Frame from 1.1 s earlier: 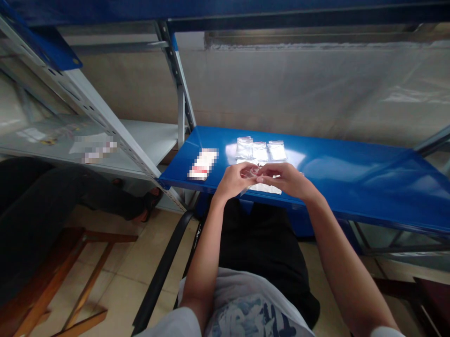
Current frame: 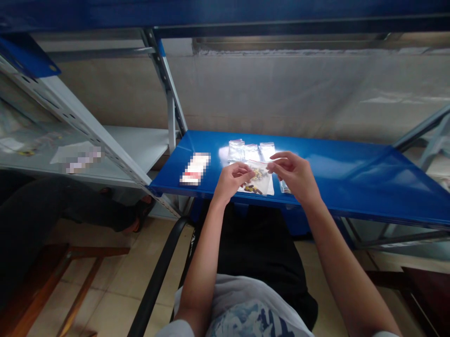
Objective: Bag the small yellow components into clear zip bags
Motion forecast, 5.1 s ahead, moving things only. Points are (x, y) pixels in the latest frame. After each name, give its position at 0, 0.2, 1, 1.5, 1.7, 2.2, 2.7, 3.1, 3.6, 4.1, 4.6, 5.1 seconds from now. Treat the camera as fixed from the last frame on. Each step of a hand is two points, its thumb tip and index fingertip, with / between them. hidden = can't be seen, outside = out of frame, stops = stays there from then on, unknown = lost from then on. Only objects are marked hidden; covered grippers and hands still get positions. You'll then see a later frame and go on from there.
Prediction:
clear zip bag: (256, 177) (256, 177) (258, 175) (264, 175) (261, 175) (263, 179) (265, 180) (276, 180) (308, 174) (308, 183) (308, 184) hidden
left hand: (258, 172)/(251, 174) (257, 172)/(251, 174) (253, 167)/(251, 169) (254, 169)/(251, 171) (254, 167)/(251, 169) (260, 171)/(257, 173) (265, 172)/(263, 175) (276, 175)/(272, 176) (304, 172)/(304, 163) (301, 182)/(299, 173) (298, 183)/(295, 181) (265, 157)/(266, 152)
right hand: (266, 165)/(269, 161) (265, 166)/(266, 169) (265, 172)/(266, 175) (270, 171)/(270, 175) (267, 170)/(267, 172) (264, 175)/(266, 178) (268, 176)/(266, 179) (283, 177)/(278, 182) (311, 174)/(308, 155) (307, 188)/(305, 173) (307, 181)/(305, 175) (275, 157)/(277, 153)

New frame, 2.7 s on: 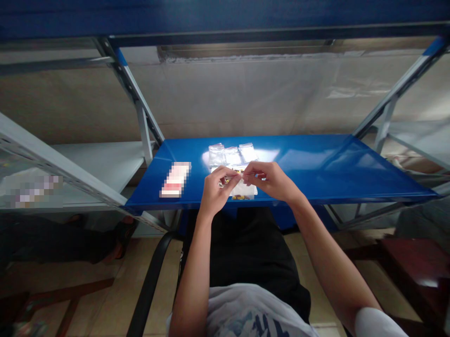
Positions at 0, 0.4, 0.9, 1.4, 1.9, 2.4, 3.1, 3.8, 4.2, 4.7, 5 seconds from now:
clear zip bag: (241, 184) (252, 183) (284, 171) (286, 178) (286, 180) hidden hidden (284, 181) stops
clear zip bag: (247, 153) (247, 153) (247, 153) (247, 153) (247, 153) (247, 153) (251, 148) (234, 166) (228, 171) (224, 175) (216, 178)
left hand: (242, 175)/(241, 178) (253, 177)/(250, 178) (281, 169)/(280, 160) (281, 178)/(278, 170) (278, 180)/(276, 179) (245, 159)/(246, 153) (246, 149)/(241, 147) (233, 176)/(229, 165) (238, 178)/(227, 163) (232, 178)/(225, 169) (221, 176)/(219, 171)
right hand: (246, 178)/(245, 181) (261, 177)/(256, 183) (287, 170)/(282, 152) (288, 183)/(284, 169) (287, 176)/(284, 171) (255, 157)/(256, 153) (257, 154)/(259, 156) (242, 169)/(244, 171) (228, 173)/(234, 177) (227, 171)/(230, 179) (230, 173)/(229, 174)

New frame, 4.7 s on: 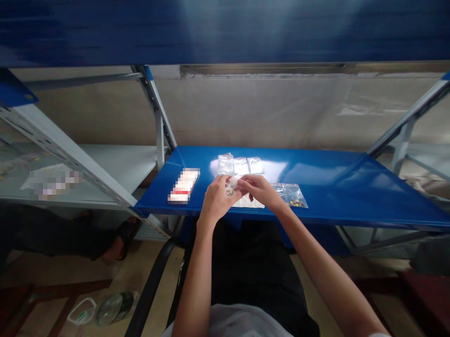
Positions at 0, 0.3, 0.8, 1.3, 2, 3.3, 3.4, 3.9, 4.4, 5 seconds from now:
clear zip bag: (233, 185) (225, 187) (223, 195) (227, 196) (224, 196) (224, 197) (224, 196) (228, 195) (226, 195) (222, 194)
left hand: (240, 189)/(235, 179) (230, 186)/(229, 181) (230, 194)/(226, 184) (239, 199)/(235, 187) (234, 193)/(229, 183) (234, 193)/(231, 185) (234, 193)/(231, 185) (239, 193)/(236, 186) (236, 192)/(232, 185) (230, 187)/(225, 184)
right hand: (237, 182)/(238, 189) (239, 184)/(237, 185) (239, 198)/(235, 200) (239, 191)/(235, 191) (240, 196)/(238, 198) (243, 190)/(241, 191) (244, 188)/(241, 191) (238, 185)/(235, 185) (253, 191)/(247, 191) (249, 189)/(246, 192)

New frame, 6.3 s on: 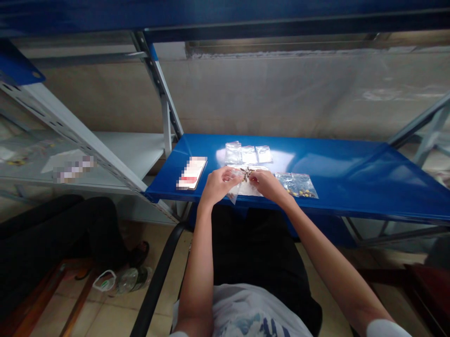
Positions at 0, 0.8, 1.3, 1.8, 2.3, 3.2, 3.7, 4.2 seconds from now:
clear zip bag: (235, 184) (239, 184) (236, 184) (238, 183) (241, 182) (246, 178) stops
left hand: (243, 177)/(238, 173) (248, 179)/(246, 174) (244, 178)/(242, 173) (247, 178)/(244, 173) (252, 177)/(245, 167) (241, 169)/(240, 171) (243, 168)/(241, 171) (247, 172)/(243, 171)
right hand: (254, 180)/(251, 184) (256, 171)/(251, 172) (256, 180)/(251, 183) (258, 168)/(254, 169) (247, 178)/(247, 178) (253, 170)/(256, 172) stops

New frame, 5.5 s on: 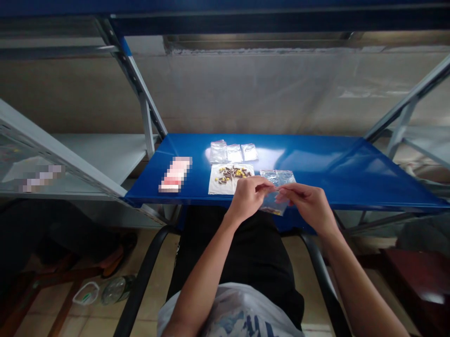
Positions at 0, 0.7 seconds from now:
clear zip bag: (274, 200) (310, 181)
left hand: (277, 186)/(277, 188) (304, 177)/(301, 163)
right hand: (279, 188)/(276, 190) (316, 177)/(319, 171)

